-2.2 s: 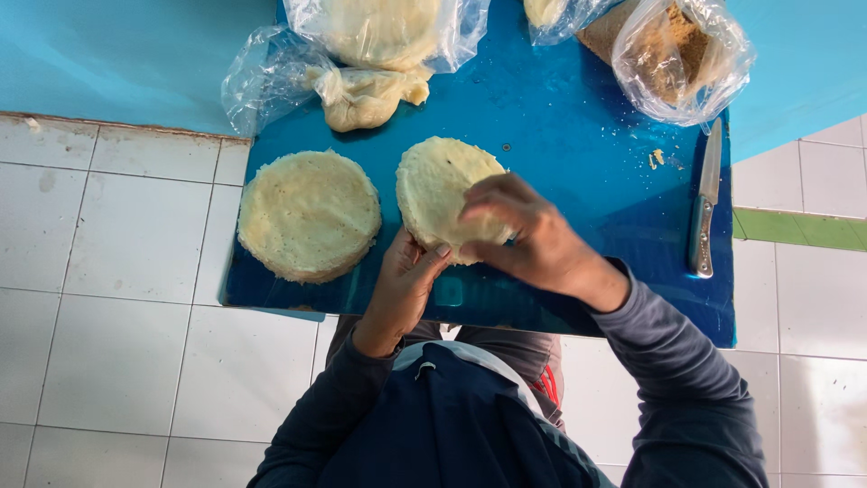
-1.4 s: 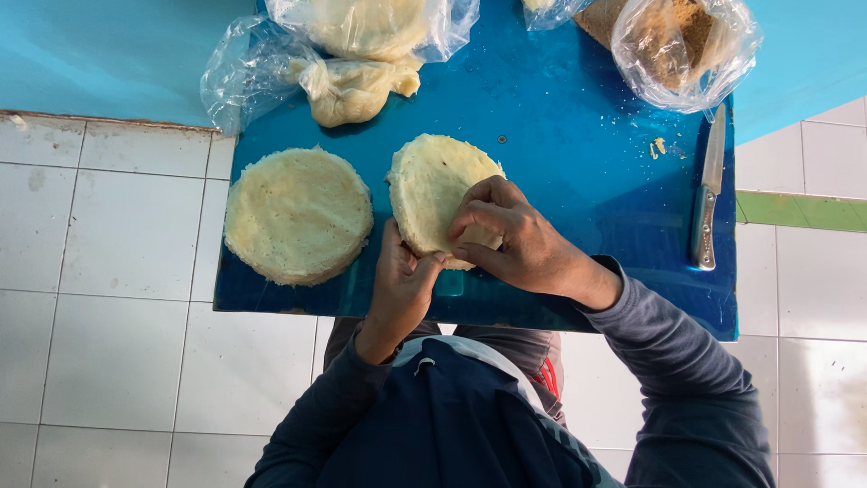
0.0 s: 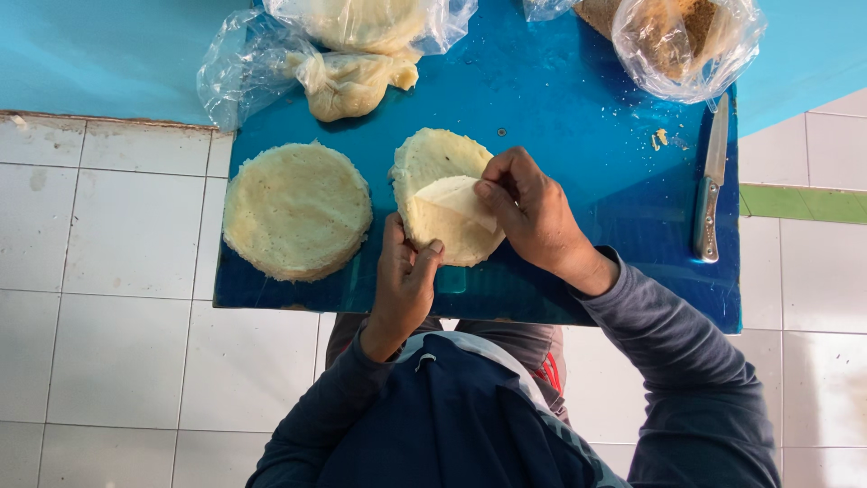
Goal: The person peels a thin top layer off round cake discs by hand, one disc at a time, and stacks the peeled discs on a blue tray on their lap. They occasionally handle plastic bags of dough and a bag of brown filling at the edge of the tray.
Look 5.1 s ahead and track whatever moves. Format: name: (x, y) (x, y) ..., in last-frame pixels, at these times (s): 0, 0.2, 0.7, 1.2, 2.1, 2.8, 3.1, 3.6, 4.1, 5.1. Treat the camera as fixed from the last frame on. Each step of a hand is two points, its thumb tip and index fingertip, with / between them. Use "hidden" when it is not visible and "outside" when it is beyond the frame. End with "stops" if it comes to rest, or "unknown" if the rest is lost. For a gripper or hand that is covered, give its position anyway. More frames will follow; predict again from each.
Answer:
stack of thin round wrappers: (444, 194) (446, 193) (444, 202) (450, 208) (449, 224) (444, 225) (453, 220) stops
thin round wrapper: (457, 201) (455, 205) (454, 188) (480, 167) (704, 85) (528, 98) stops
left hand: (434, 244)/(428, 222) (438, 244)/(430, 221) (444, 234)/(426, 221) (433, 239)/(417, 215) (415, 240)/(410, 215) (392, 237)/(400, 204) (391, 231)/(417, 209) (419, 260)/(427, 210) (450, 277)/(434, 222) (446, 273)/(435, 229)
right hand: (481, 187)/(492, 183) (459, 229)/(463, 194) (464, 177)/(474, 166) (500, 137)/(493, 135) (747, 42)/(728, 46) (515, 154)/(509, 134) (473, 230)/(473, 195) (466, 300)/(455, 257) (461, 297)/(457, 267) (456, 278)/(455, 265)

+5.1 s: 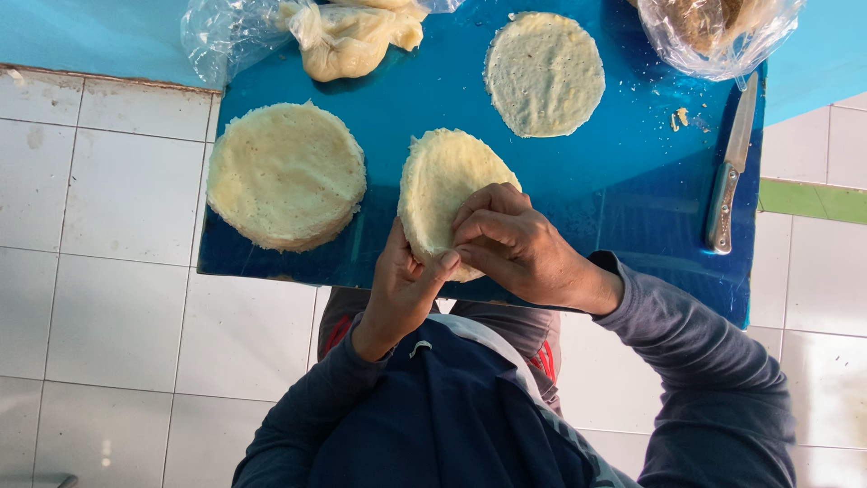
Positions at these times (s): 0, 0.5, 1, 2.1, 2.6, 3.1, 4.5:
stack of thin round wrappers: (455, 199) (457, 194) (457, 196) (461, 191) (465, 192) (460, 198) (434, 213)
thin round wrapper: hidden hidden (461, 212) (473, 224) (477, 229) (493, 207) (534, 59)
left hand: (448, 257)/(440, 210) (453, 261)/(446, 214) (449, 264)/(448, 215) (445, 245)/(436, 197) (455, 243)/(440, 198) (437, 244)/(430, 208) (400, 238)/(388, 204)
right hand: (459, 263)/(459, 250) (454, 271)/(457, 242) (462, 238)/(463, 232) (483, 211)/(496, 202) (477, 219)/(494, 207) (476, 227)/(485, 202) (526, 96)/(521, 80)

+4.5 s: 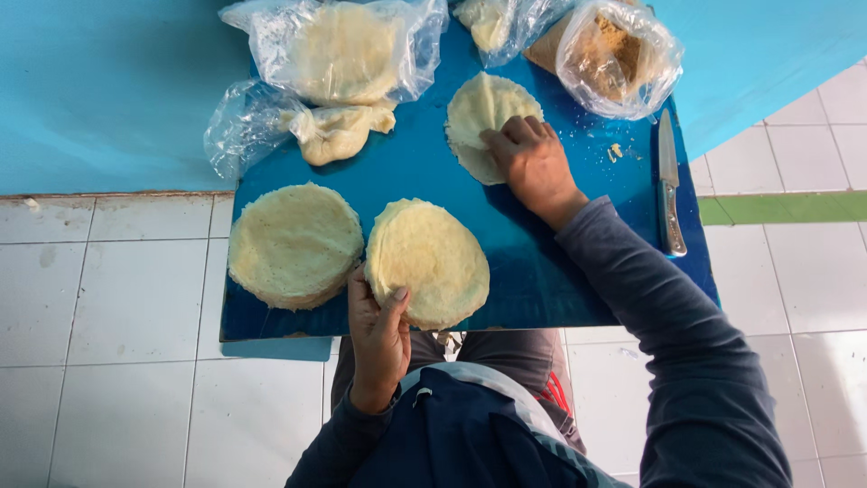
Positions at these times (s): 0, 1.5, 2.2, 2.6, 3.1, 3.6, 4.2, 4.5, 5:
stack of thin round wrappers: (427, 263) (440, 247) (446, 251) (443, 255) (439, 274) (416, 283) (411, 284) (422, 280) (420, 278)
thin round wrapper: hidden (447, 255) (460, 264) (466, 279) (469, 278) (477, 263) (480, 270) (525, 259) (548, 55)
left hand: (399, 290)/(384, 262) (443, 303)/(416, 251) (459, 310)/(427, 261) (441, 309)/(415, 268) (417, 295)/(403, 276) (374, 299)/(368, 284) (369, 297)/(361, 280) (369, 293)/(361, 278) (374, 291)/(364, 276)
right hand: (492, 153)/(484, 141) (456, 296)/(453, 289) (457, 290)/(464, 285) (484, 270)/(487, 268) (483, 258)/(485, 257) (519, 234)/(509, 233) (510, 256)/(504, 253) (579, 218)/(573, 214) (514, 111)/(511, 106)

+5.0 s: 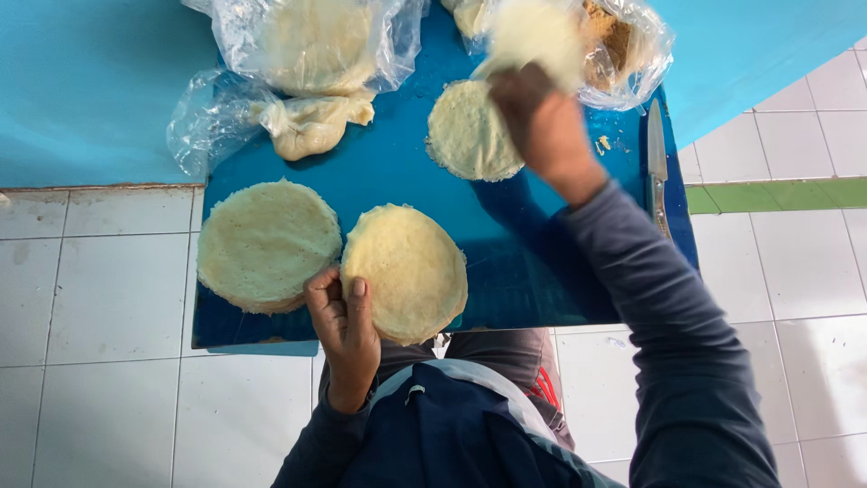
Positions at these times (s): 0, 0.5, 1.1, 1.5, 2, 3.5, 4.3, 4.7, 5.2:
stack of thin round wrappers: (404, 272) (406, 271) (417, 235) (422, 234) (424, 232) (427, 234) (431, 242) (420, 271) (398, 280)
thin round wrapper: (532, 41) (481, 121) stops
thin round wrapper: hidden hidden hidden hidden hidden hidden hidden (449, 243) (486, 234)
left hand: (357, 286)/(346, 271) (358, 286)/(348, 271) (408, 288)/(378, 225) (414, 292)/(384, 226) (419, 297)/(384, 227) (406, 275)/(381, 239) (416, 292)/(389, 263) (403, 275)/(366, 260) (362, 295)/(325, 278)
right hand: (499, 99)/(495, 94) (461, 167)/(462, 152) (440, 325)/(438, 276) (432, 310)/(431, 271) (435, 295)/(434, 273) (423, 304)/(427, 272) (424, 296)/(435, 256) (486, 222)/(479, 226) (560, 221)/(547, 219)

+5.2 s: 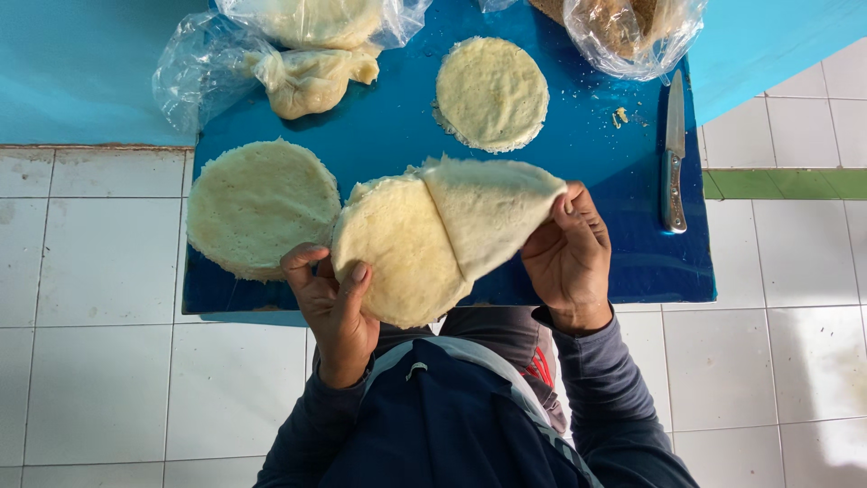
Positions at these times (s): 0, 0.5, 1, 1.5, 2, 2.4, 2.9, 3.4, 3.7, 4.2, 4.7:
thin round wrapper: (490, 209) (597, 170) (512, 274) (449, 247) (467, 264) (461, 268) (471, 285) (471, 302) (500, 268) (610, 165) (466, 173)
thin round wrapper: hidden hidden hidden hidden hidden hidden (438, 289) (425, 301) (402, 273) (394, 259) (401, 257)
left hand: (360, 267)/(322, 247) (386, 261)/(368, 237) (441, 308)/(425, 240) (434, 260)/(435, 248) (458, 286)/(456, 270) (430, 294)/(431, 269) (419, 271)/(418, 259) (400, 272)/(398, 268) (348, 253)/(347, 249) (355, 236)/(356, 236) (382, 235)/(378, 226)
right hand: (568, 199)/(555, 196) (674, 172)/(649, 146) (557, 229)/(544, 231) (450, 265)/(469, 244) (499, 265)/(496, 260) (496, 269)/(493, 258) (515, 248)/(505, 242) (465, 275)/(462, 261) (528, 239)/(526, 239) (643, 122)/(642, 137) (471, 119)/(488, 111)

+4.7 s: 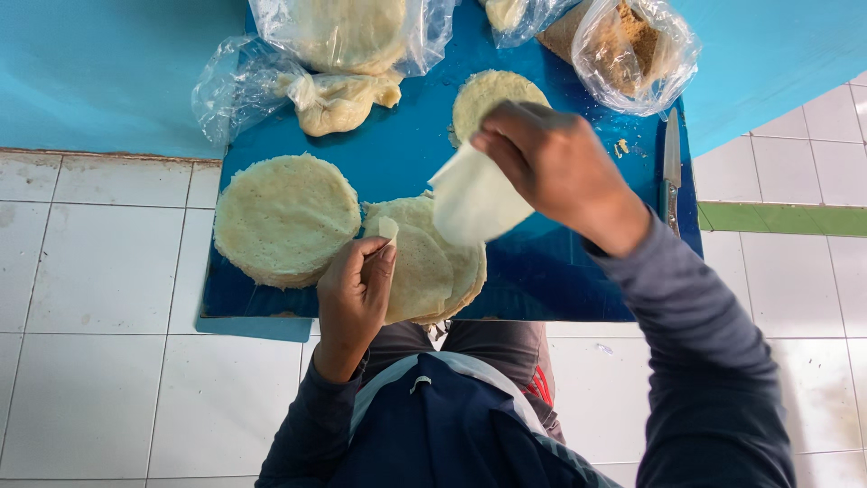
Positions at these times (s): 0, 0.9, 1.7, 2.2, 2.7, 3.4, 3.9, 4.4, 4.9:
thin round wrapper: (478, 195) (504, 121) (504, 119) (504, 119) hidden hidden hidden hidden hidden
thin round wrapper: (412, 272) (412, 272) (459, 259) (533, 46) (493, 110) (497, 117) stops
left hand: (392, 251)/(388, 243) (395, 253)/(391, 244) (458, 242)/(451, 228) (497, 38)/(493, 32) (457, 131)/(459, 131) (405, 215)/(398, 192) (410, 219)/(404, 191) (368, 270)/(355, 244) (404, 317)/(407, 285)
right hand: (483, 146)/(499, 140) (517, 76)/(528, 75) (491, 253)/(455, 186) (554, 58)/(551, 51) (520, 144)/(515, 138) (461, 218)/(465, 188) (440, 240)/(448, 196) (448, 241)/(460, 215) (470, 269)/(473, 233)

